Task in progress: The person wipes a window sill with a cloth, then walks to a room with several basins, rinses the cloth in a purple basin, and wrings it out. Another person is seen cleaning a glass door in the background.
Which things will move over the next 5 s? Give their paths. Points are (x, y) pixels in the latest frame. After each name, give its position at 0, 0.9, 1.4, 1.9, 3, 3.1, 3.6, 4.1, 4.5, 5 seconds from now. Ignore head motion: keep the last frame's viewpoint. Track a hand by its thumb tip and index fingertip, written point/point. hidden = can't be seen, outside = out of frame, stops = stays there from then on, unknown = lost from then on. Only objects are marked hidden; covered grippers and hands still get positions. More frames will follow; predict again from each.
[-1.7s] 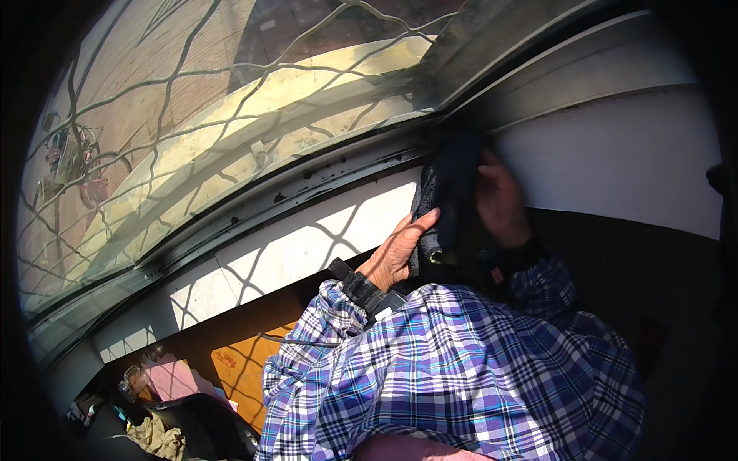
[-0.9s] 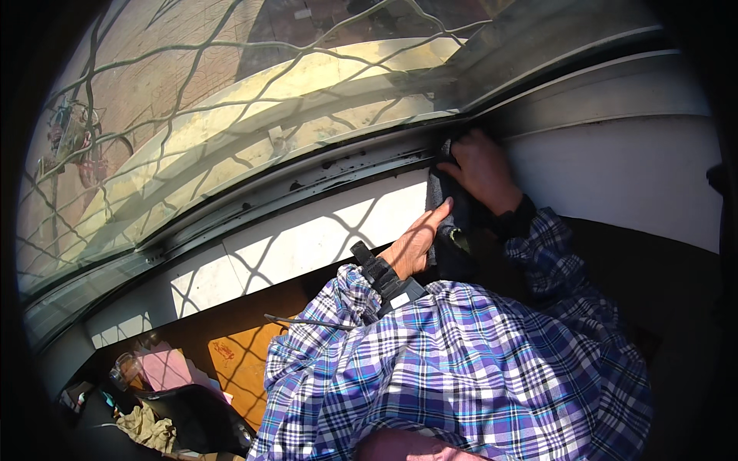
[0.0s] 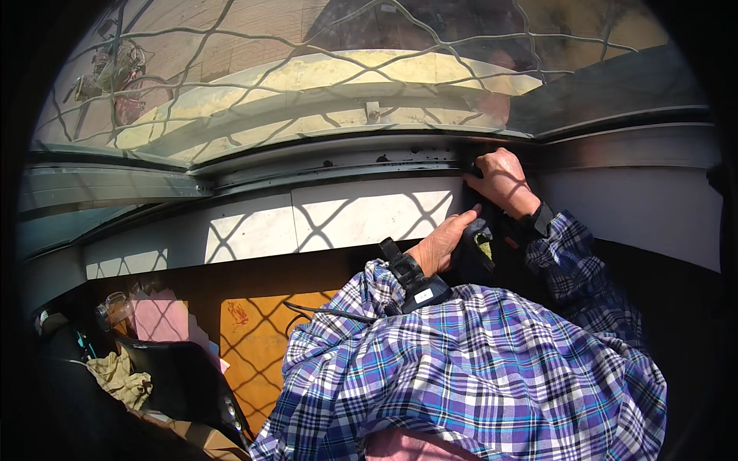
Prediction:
dark gray and green cloth: (477, 224) (377, 192) (297, 337) (359, 441) outside outside outside outside outside outside
left hand: (476, 207)/(492, 221) (378, 213)/(383, 212) (269, 334)/(271, 299) (362, 450)/(341, 435) outside outside outside outside outside outside
right hand: (469, 172)/(481, 174) (353, 161)/(358, 157) (330, 358)/(306, 355) (383, 411)/(376, 436) outside outside outside outside outside outside

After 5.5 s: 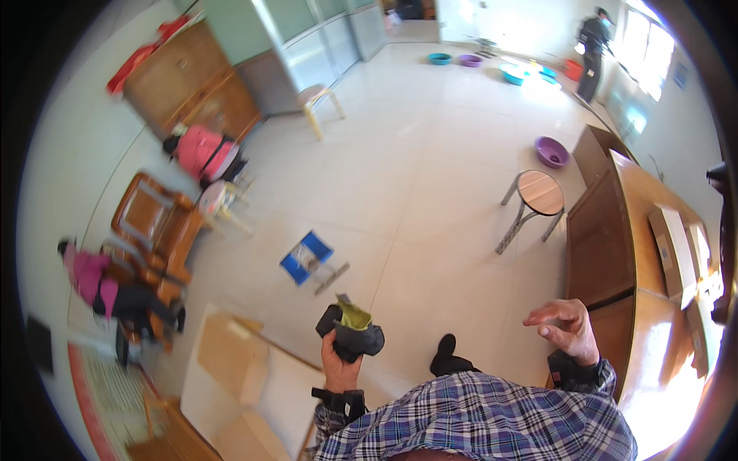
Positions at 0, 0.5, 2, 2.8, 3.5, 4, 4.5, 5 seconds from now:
dark gray and green cloth: (351, 330) (339, 219) outside (468, 34) (467, 31) (476, 28) (462, 24) (471, 20)
left hand: (331, 329)/(339, 318) (321, 216)/(328, 211) outside (463, 31)/(466, 32) (463, 28)/(465, 30) (472, 25)/(474, 27) (458, 21)/(460, 23) (468, 20)/(470, 23)
right hand: (539, 330)/(533, 325) (508, 154)/(507, 156) (479, 1)/outside (504, 34)/(505, 34) (504, 28)/(504, 28) (505, 26)/(505, 27) (485, 17)/(485, 18) (472, 20)/(471, 15)

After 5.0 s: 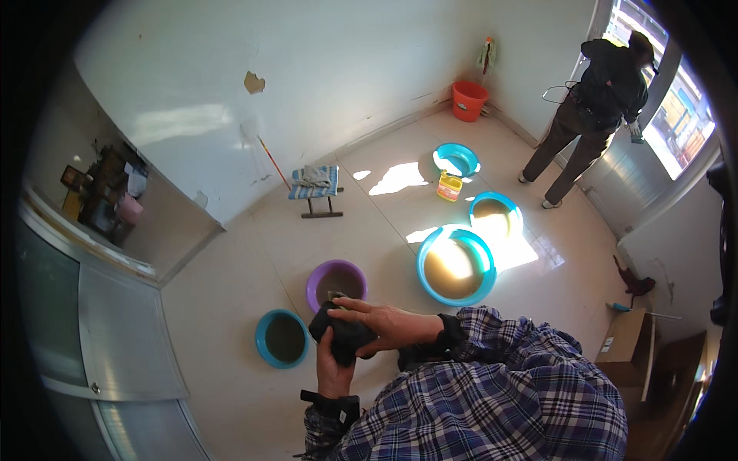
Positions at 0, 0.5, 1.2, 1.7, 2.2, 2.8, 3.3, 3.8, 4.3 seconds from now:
dark gray and green cloth: (344, 330) (322, 291) (302, 242) (304, 252) (305, 252) (302, 238) (285, 232) (304, 240) (296, 241)
left hand: (323, 328)/(333, 314) (290, 284)/(320, 276) (287, 257)/(295, 251) (282, 263)/(285, 265) (275, 264)/(269, 270) (294, 256)/(284, 242) (280, 232)/(290, 236) (289, 239)/(291, 241) (292, 239)/(292, 240)
right hand: (362, 352)/(328, 311) (335, 300)/(321, 266) (308, 218)/(309, 212) (315, 240)/(312, 228) (326, 233)/(337, 232) (320, 258)/(318, 239) (282, 233)/(288, 234) (309, 226)/(316, 222) (302, 233)/(311, 235)

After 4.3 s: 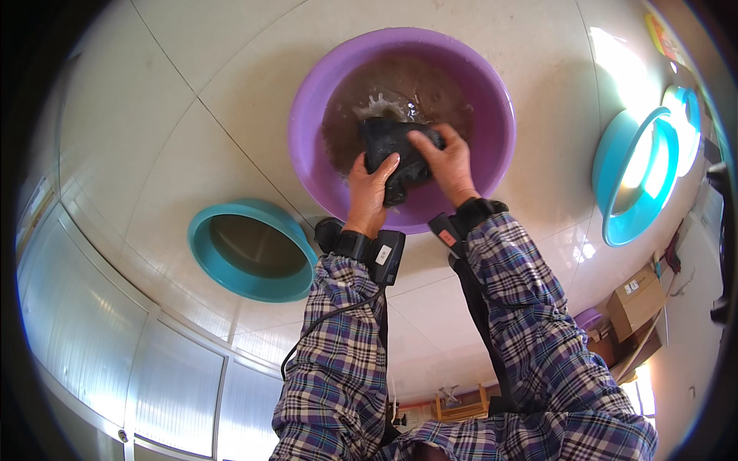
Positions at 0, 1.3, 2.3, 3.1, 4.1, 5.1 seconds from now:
dark gray and green cloth: (398, 152) (398, 153) (384, 161) (402, 161) (406, 146) (411, 170)
left hand: (392, 156)/(385, 144) (382, 167)/(373, 162) (403, 174)/(403, 161) (368, 189)/(359, 178) (378, 195)/(371, 178) (370, 186)/(361, 169)
right hand: (412, 138)/(424, 134) (424, 147)/(435, 141) (374, 188)/(380, 174) (447, 176)/(440, 167) (426, 184)/(420, 167) (438, 151)/(451, 129)

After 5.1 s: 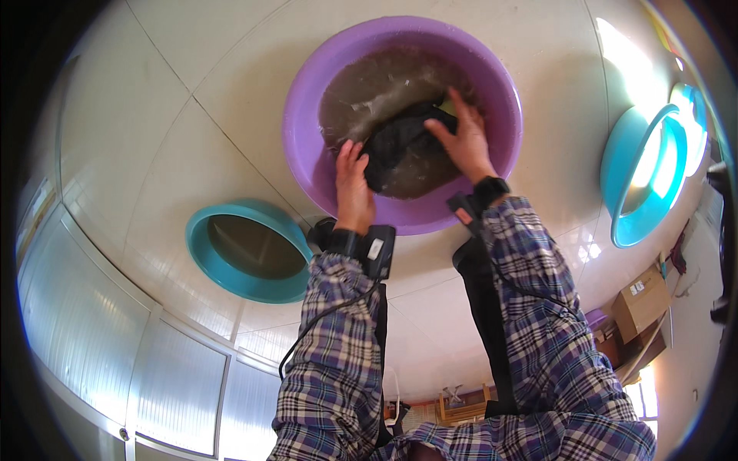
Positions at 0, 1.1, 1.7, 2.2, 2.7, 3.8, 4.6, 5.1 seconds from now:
dark gray and green cloth: (406, 138) (399, 148) (431, 146) (439, 160) (407, 142) (395, 143) (403, 126) (360, 113)
left hand: (360, 155)/(353, 139) (388, 173)/(373, 172) (419, 183)/(420, 160) (441, 189)/(442, 157) (376, 126)/(408, 116) (395, 117)/(384, 121) (404, 86)/(396, 99) (311, 48)/(338, 79)
right hand: (435, 118)/(449, 95) (440, 158)/(444, 148) (445, 194)/(451, 182) (447, 177)/(464, 121) (409, 158)/(400, 141) (411, 147)/(402, 144) (380, 149)/(377, 118) (372, 166)/(351, 82)

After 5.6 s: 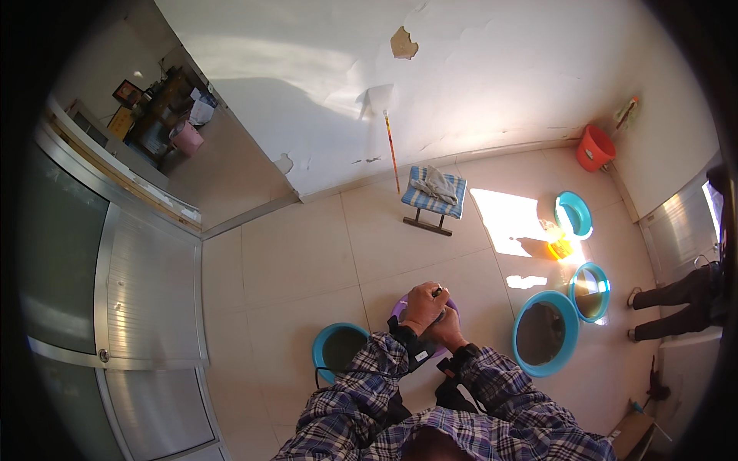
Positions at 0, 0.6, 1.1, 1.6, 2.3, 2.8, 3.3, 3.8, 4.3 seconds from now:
dark gray and green cloth: (438, 311) (443, 307) (453, 319) (439, 310) (441, 325) (451, 321) (454, 315) (487, 372) (478, 390)
left hand: (446, 287)/(438, 294) (449, 293)/(442, 296) (460, 308)/(453, 311) (432, 283)/(436, 295) (447, 306)/(438, 315) (441, 293)/(449, 300) (459, 304)/(449, 308) (427, 362)/(420, 354) (450, 372)/(448, 364)
right hand: (418, 320)/(424, 307) (428, 326)/(438, 320) (436, 335)/(428, 325) (443, 326)/(446, 296) (432, 343)/(437, 342) (457, 344)/(462, 319) (446, 341)/(449, 334) (488, 389)/(491, 372) (471, 408)/(482, 396)

